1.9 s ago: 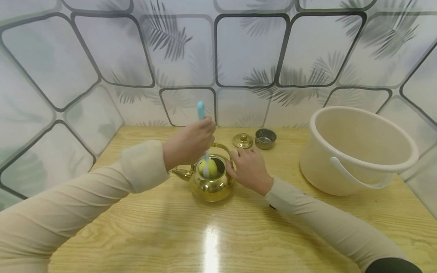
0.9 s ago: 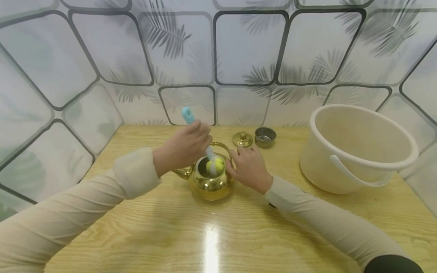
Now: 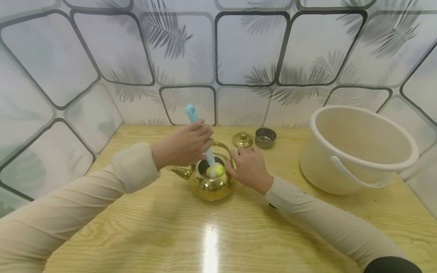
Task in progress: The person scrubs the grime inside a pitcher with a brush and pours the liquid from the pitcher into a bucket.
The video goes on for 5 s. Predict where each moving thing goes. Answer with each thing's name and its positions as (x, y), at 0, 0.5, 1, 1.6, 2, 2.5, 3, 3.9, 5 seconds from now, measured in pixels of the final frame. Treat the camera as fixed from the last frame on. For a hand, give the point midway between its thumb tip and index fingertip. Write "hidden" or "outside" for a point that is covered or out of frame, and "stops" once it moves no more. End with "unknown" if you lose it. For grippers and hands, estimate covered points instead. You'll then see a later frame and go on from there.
yellow sponge brush with blue handle: (204, 144) (211, 145) (215, 146) (207, 143) (207, 142) (210, 142) (207, 143) (201, 146) (202, 138)
left hand: (206, 149) (211, 148) (212, 143) (203, 141) (203, 140) (207, 139) (207, 146) (201, 151) (202, 140)

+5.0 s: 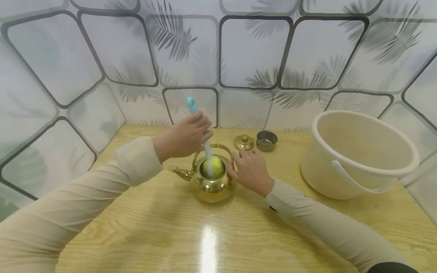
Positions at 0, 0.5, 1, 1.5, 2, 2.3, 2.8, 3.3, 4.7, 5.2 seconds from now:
yellow sponge brush with blue handle: (204, 139) (205, 139) (207, 141) (202, 146) (199, 143) (199, 140) (196, 135) (183, 130) (153, 151) (153, 153)
left hand: (205, 141) (206, 142) (207, 144) (203, 150) (201, 148) (198, 143) (195, 136) (181, 131) (147, 151) (145, 155)

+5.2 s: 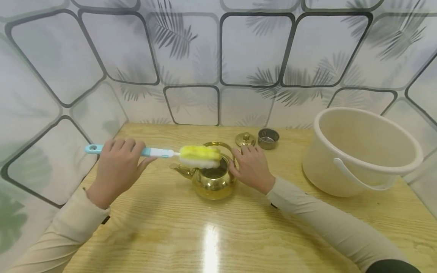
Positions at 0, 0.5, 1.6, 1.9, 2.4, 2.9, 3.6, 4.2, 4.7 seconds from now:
yellow sponge brush with blue handle: (154, 152) (153, 153) (135, 143) (131, 145) (126, 150) (127, 155) (130, 164) (134, 171) (134, 173)
left hand: (146, 154) (146, 154) (130, 146) (127, 147) (121, 157) (123, 162) (124, 169) (125, 178) (127, 181)

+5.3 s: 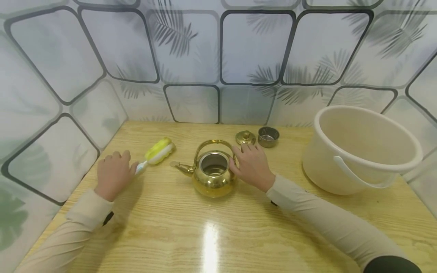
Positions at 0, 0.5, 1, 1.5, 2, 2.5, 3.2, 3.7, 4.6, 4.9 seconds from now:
gold teapot lid: (246, 138) (246, 138) (246, 138) (246, 138) (246, 138) (246, 138) (244, 138) (243, 139) (233, 131) (221, 140)
left hand: (132, 163) (168, 152) (192, 157) stops
right hand: (233, 154) (233, 154) (233, 154) (235, 147) (243, 130) (243, 134) (243, 136) (242, 133) (234, 126) (223, 135)

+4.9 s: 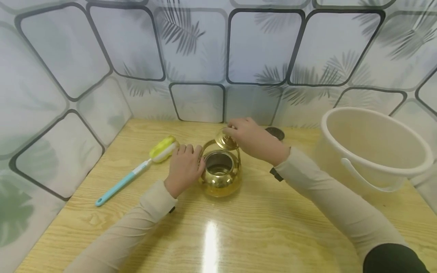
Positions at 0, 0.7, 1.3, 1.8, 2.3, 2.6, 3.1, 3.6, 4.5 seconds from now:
gold teapot lid: (227, 140) (218, 160) stops
right hand: (229, 134) (218, 160) (218, 162) (219, 162) (217, 161) (221, 154) (242, 136) (263, 136) (265, 138)

